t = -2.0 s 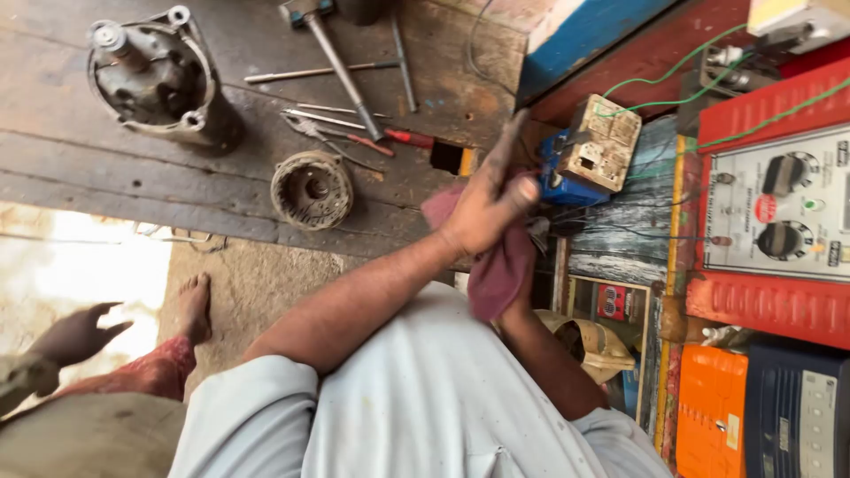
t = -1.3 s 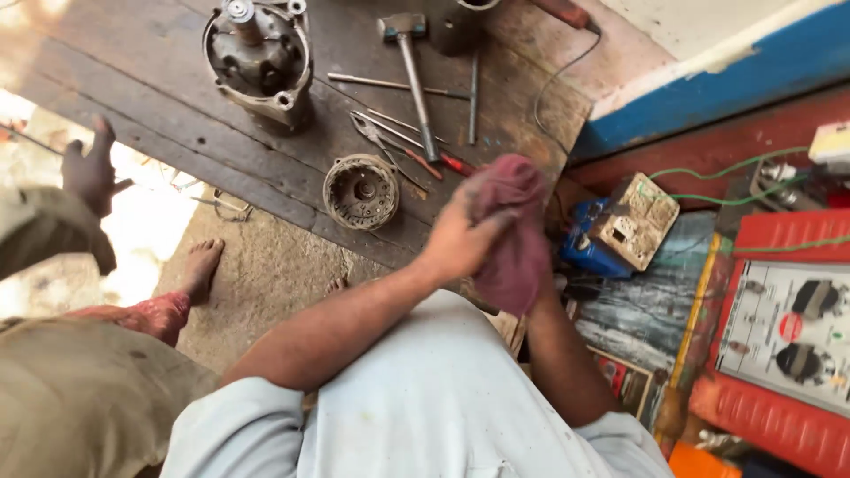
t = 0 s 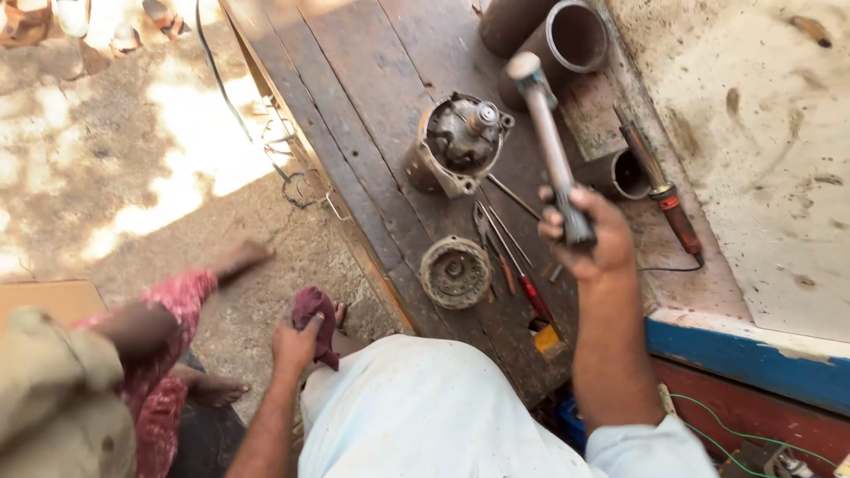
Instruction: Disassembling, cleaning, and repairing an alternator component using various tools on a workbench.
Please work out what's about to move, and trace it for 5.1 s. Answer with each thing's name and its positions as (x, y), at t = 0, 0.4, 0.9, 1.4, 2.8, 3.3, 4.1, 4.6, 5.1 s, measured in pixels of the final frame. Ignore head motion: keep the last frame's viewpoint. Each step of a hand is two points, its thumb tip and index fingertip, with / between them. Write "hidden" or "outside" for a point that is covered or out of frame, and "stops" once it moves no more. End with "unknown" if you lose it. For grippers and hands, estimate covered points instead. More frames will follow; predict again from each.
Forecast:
maroon cloth rag: (316, 323) (269, 356) (292, 332) (317, 339) (316, 371) (307, 369) (322, 259) (288, 281) (223, 323)
metal-handled hammer: (552, 146) (414, 22) (335, 55) (335, 55) hidden hidden hidden hidden hidden
bunch of hand tools (pliers, screwdriver, T-wrench): (509, 250) (509, 250) (509, 250) (523, 245) (514, 245) (523, 242) (580, 422) (400, 325) (318, 253)
wooden tool drawer: (312, 173) (312, 173) (312, 173) hidden hidden hidden (300, 205) (314, 219) (269, 245)
left hand: (321, 315)/(300, 308) (273, 352)/(256, 366) (298, 313)/(273, 331) (321, 323)/(303, 310) (300, 349)/(307, 333) (298, 336)/(288, 347) (317, 223)/(328, 235) (299, 248)/(296, 256) (229, 289)/(227, 290)
right hand: (582, 194)/(550, 180) (374, 65)/(370, 67) (500, 316)/(483, 308) (556, 246)/(566, 226) (522, 251)/(529, 247) (533, 256)/(537, 246) (573, 457)/(571, 434) (402, 350)/(403, 341) (303, 244)/(304, 245)

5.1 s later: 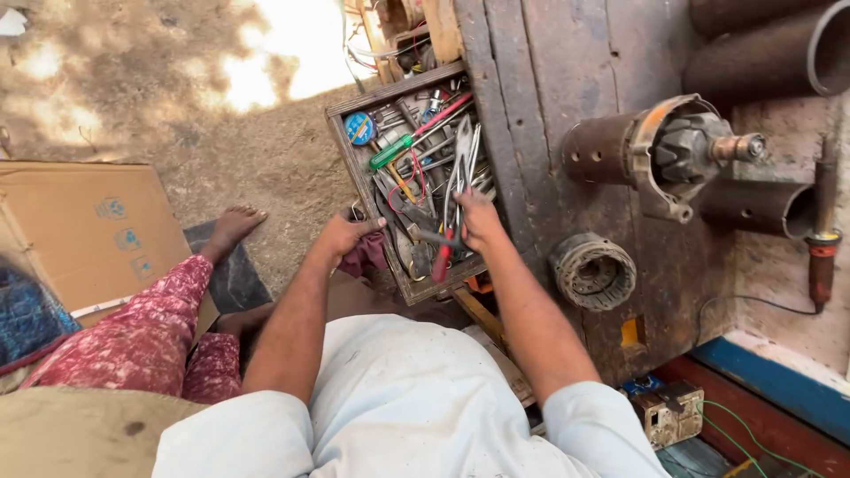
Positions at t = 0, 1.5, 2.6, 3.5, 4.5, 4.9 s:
maroon cloth rag: (365, 252) (550, 370) outside outside outside (845, 474)
wooden tool drawer: (414, 179) (495, 187) hidden hidden (592, 236) (592, 236)
left hand: (381, 223)/(369, 217) (535, 295)/(516, 295) (777, 454)/(799, 457) outside (696, 423)/(713, 380) (721, 369)/(708, 346)
right hand: (456, 193)/(455, 194) (591, 449)/(611, 426) (683, 455)/(715, 466) outside outside/(702, 461) outside/(716, 466)

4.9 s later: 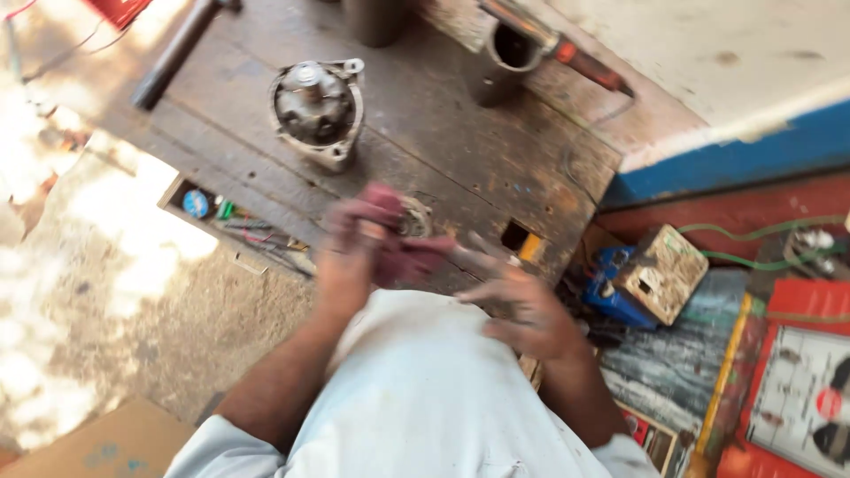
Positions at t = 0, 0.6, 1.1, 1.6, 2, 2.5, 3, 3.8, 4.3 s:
maroon cloth rag: (392, 239) (183, 78) (202, 78) (202, 78) (202, 78) (202, 78) (202, 78) hidden hidden
round alternator stator housing: (413, 219) (413, 219) (402, 207) (379, 189) (384, 183) (419, 189) (403, 221) (385, 243) (388, 244)
left hand: (379, 226)/(375, 215) (151, 69)/(155, 83) (359, 242)/(345, 214) (425, 266)/(405, 173) (443, 273)/(426, 166) (461, 284)/(442, 178) (431, 286)/(401, 208) (427, 241)/(414, 204) (428, 245)/(418, 227)
right hand: (474, 337)/(462, 297) (476, 257)/(485, 231) (446, 235)/(464, 205) (478, 230)/(491, 198) (510, 239)/(517, 194) (533, 237)/(525, 202) (482, 232)/(482, 222) (457, 238)/(470, 232) (457, 242)/(472, 234)

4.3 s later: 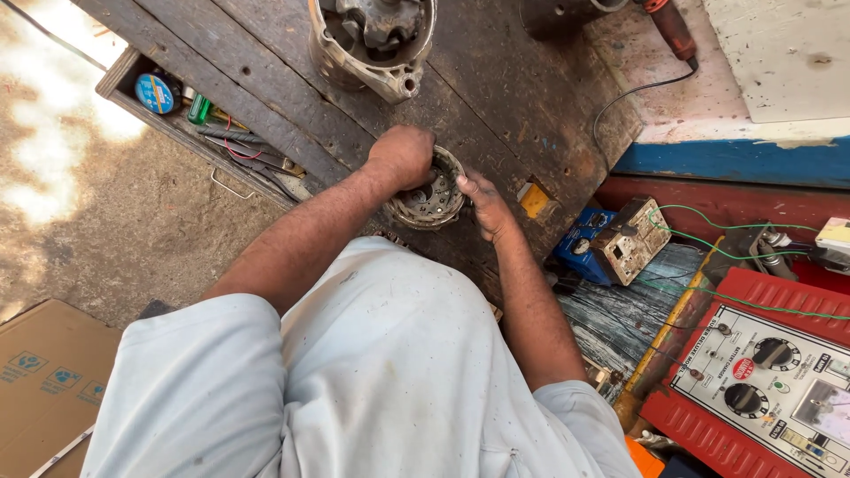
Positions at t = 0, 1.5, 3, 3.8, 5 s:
round alternator stator housing: (428, 189) (427, 190) (409, 172) (414, 162) (397, 166)
left hand: (427, 177)/(417, 154) (429, 168)/(426, 150) (399, 140)/(395, 134) (411, 163)/(379, 134) (377, 160)/(394, 116)
right hand: (459, 181)/(463, 169) (453, 158)/(455, 153) (435, 193)/(458, 168) (442, 186)/(453, 174) (480, 172)/(470, 153)

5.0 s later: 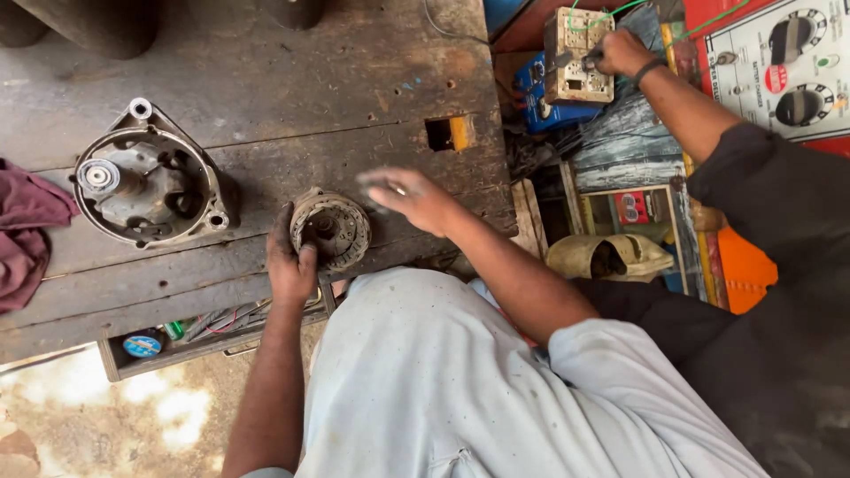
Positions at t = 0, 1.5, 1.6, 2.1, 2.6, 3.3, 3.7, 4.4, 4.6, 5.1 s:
round alternator stator housing: (329, 231) (328, 231) (325, 232) (313, 226) (314, 230) (317, 225) (324, 209) (259, 49) (267, 69) (267, 69)
alternator rotor housing with pulley: (146, 182) (146, 182) (146, 182) (146, 182) (146, 182) (146, 182) (146, 182) (146, 182) (146, 182) (135, 169)
left hand: (307, 248)/(286, 206) (307, 246)/(283, 208) (303, 247)/(278, 208) (293, 241)/(270, 203) (294, 244)/(272, 206) (306, 236)/(276, 233) (302, 226)/(293, 213) (268, 73)/(267, 92) (320, 153)/(321, 152) (183, 205)/(52, 117)
right hand: (370, 196)/(358, 180) (339, 108)/(322, 42) (330, 155)/(304, 111) (405, 235)/(400, 220) (441, 238)/(441, 217) (501, 226)/(501, 202) (475, 219)/(472, 196) (460, 208)/(455, 189) (453, 206)/(447, 187) (423, 207)/(419, 185)

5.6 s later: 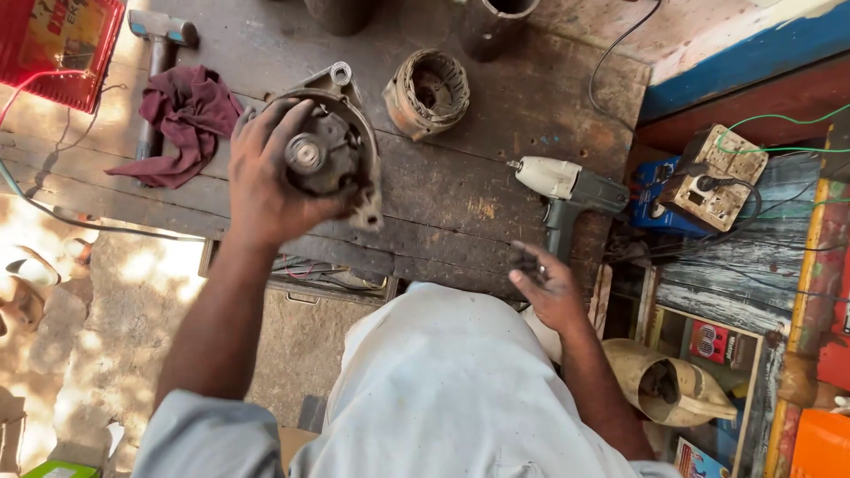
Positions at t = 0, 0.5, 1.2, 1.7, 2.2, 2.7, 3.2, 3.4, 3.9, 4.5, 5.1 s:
wooden tool drawer: (308, 275) (308, 275) (308, 275) (308, 275) (308, 275) (308, 275) (296, 318) (291, 311) (304, 322) (291, 332) (291, 332)
alternator rotor housing with pulley: (323, 150) (447, 258) (466, 230) (476, 226) (465, 218) (448, 219) stops
left hand: (345, 194)/(303, 112) (418, 230)/(431, 233) (442, 218)/(447, 236) (446, 231)/(440, 231) (437, 232)/(435, 243) (414, 252)/(422, 251) (347, 317)/(340, 318) (351, 317)/(347, 314) (367, 338)/(348, 349) (342, 392)/(337, 398) (231, 332)/(234, 333)
right hand: (511, 276)/(514, 247) (468, 302)/(482, 236) (490, 229)/(488, 229) (487, 263)/(507, 200) (509, 281)/(526, 231) (527, 287)/(526, 256) (522, 303)/(517, 274) (509, 307)/(509, 278) (448, 323)/(442, 294) (437, 310)/(433, 282) (472, 292)/(474, 266)

